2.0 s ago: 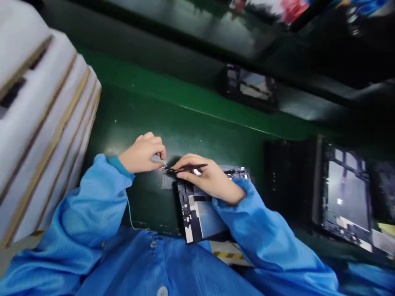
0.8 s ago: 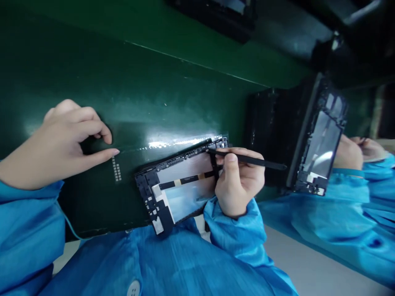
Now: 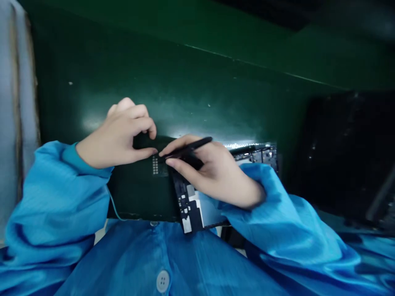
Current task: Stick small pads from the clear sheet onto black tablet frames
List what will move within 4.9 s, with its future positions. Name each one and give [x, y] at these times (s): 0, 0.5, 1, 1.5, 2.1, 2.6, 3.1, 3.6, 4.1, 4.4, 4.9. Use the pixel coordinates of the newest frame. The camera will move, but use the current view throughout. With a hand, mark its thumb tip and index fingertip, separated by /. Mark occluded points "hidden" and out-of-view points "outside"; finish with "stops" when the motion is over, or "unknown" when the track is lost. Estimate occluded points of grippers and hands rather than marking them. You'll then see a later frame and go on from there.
black tweezers: [186, 148] [187, 138] [338, 241] [329, 236] [279, 246] [172, 163] [274, 230] hidden [178, 146] [177, 148] [238, 199]
black tablet frame on foam pad: [213, 196] [213, 196] [218, 184] [216, 183] [222, 171] outside [271, 9] stops
black tablet frame on foam pad: outside outside outside outside outside outside [274, 94] [244, 200] [211, 204] stops
left hand: [155, 145]/[150, 140] [151, 143]/[148, 139] [206, 196]/[199, 159] [213, 199]/[206, 158] [230, 172]/[200, 152] [197, 165]/[203, 165] [144, 97]/[163, 109] [203, 216]/[208, 182] [154, 143]/[156, 142] [157, 151]/[159, 148] [165, 157]/[157, 148]
right hand: [168, 163]/[164, 158] [170, 152]/[170, 149] [301, 225]/[305, 224] [289, 219]/[302, 221] [256, 233]/[280, 215] outside unknown

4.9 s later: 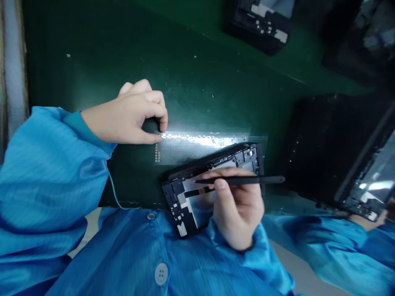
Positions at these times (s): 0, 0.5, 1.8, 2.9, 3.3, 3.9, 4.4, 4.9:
black tweezers: [241, 180] [225, 189] [241, 186] [279, 153] [280, 168] [192, 144] [195, 139] [285, 166]
left hand: [169, 142]/[160, 134] [171, 143]/[159, 132] [175, 136]/[157, 133] [169, 137]/[160, 132] [171, 136]/[155, 129] [163, 141]/[159, 132] [166, 140]/[160, 132] [167, 135]/[155, 129]
right hand: [217, 176]/[220, 169] [198, 185]/[200, 179] [210, 179]/[215, 176] [254, 149]/[247, 150] [246, 161]/[250, 159] [172, 157]/[168, 151] [176, 152]/[175, 148] [251, 158]/[255, 156]

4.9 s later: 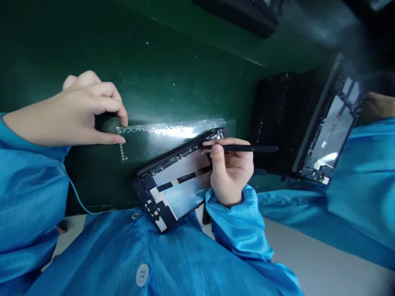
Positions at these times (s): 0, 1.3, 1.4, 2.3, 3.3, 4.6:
black tweezers: [241, 149] [262, 163] [271, 182] [272, 204] [264, 185] [219, 160]
black tablet frame on foam pad: [182, 179] [182, 179] [182, 179] [185, 174] [139, 159] [121, 163]
left hand: [128, 132]/[121, 128] [147, 129]/[135, 123] [172, 167]/[152, 147] [179, 193]/[167, 157] [136, 164]/[143, 122] [107, 156]/[119, 129]
right hand: [212, 146]/[216, 143] [243, 164]/[239, 162] [252, 179]/[250, 177] [250, 196]/[251, 194] [260, 173]/[226, 185] [192, 163]/[195, 157]

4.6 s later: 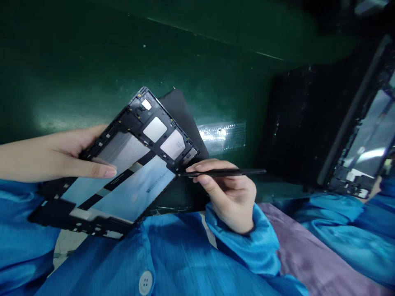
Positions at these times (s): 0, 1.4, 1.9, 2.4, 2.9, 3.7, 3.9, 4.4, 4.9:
black tweezers: [223, 173] hidden hidden hidden [321, 232] [132, 123] [132, 127] [181, 180] [136, 126]
black tablet frame on foam pad: [123, 169] [173, 145] outside outside stops
black tablet frame on foam pad: outside outside outside hidden [192, 201] [175, 187] stops
left hand: [107, 164]/[120, 135] [179, 147]/[169, 94] [31, 41]/[25, 29] outside/[5, 15] [190, 208]/[201, 167] [115, 135]/[117, 130] [118, 136]/[118, 130] stops
right hand: [194, 173]/[196, 169] [228, 210]/[218, 173] outside unknown

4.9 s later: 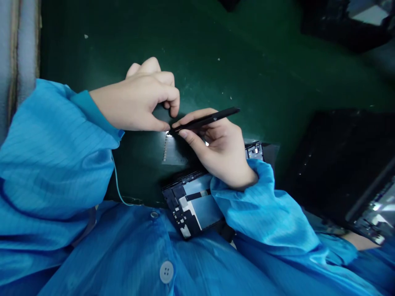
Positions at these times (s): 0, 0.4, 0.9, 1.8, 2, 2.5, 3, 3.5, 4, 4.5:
black tweezers: [205, 120] [234, 134] [229, 202] [231, 195] [230, 196] [231, 197] [244, 136] [200, 121] [257, 190] [240, 200]
left hand: [171, 128]/[169, 120] [170, 129]/[168, 118] [186, 132]/[169, 118] [181, 131]/[170, 118] [186, 133]/[170, 118] [193, 131]/[169, 118] [181, 126]/[171, 117] [172, 128]/[168, 120] [174, 130]/[169, 118] [189, 130]/[169, 117]
right hand: [175, 133]/[175, 126] [196, 148]/[200, 138] [201, 191]/[206, 188] [200, 190]/[203, 186] [200, 190]/[202, 187] [200, 191]/[204, 187] [202, 149]/[203, 139] [175, 135]/[174, 128] [224, 183]/[231, 179] [205, 187]/[213, 181]

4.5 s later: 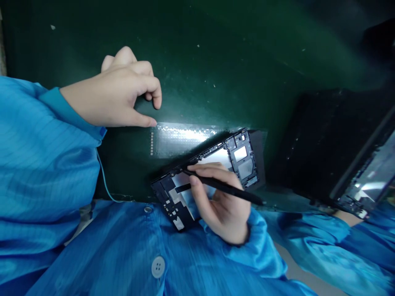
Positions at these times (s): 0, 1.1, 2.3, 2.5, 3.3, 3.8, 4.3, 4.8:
black tweezers: [223, 187] [286, 153] [180, 123] [235, 112] [276, 149] [179, 123] [330, 198] [303, 204]
black tablet frame on foam pad: [205, 177] [205, 177] [205, 177] [205, 177] [205, 177] [205, 177] [205, 177] [222, 178]
left hand: [171, 122]/[154, 111] [165, 120]/[152, 110] [150, 123]/[152, 112] [150, 124]/[152, 108] [150, 124]/[153, 109] [154, 126]/[153, 111] [188, 144]/[170, 128] [193, 196]/[177, 165]
right hand: [192, 178]/[196, 171] [244, 146]/[251, 144] [153, 134]/[154, 131] [205, 122]/[201, 121] [213, 146]/[218, 137] [153, 137]/[154, 133] [296, 192]/[295, 188] [271, 193]/[275, 191]

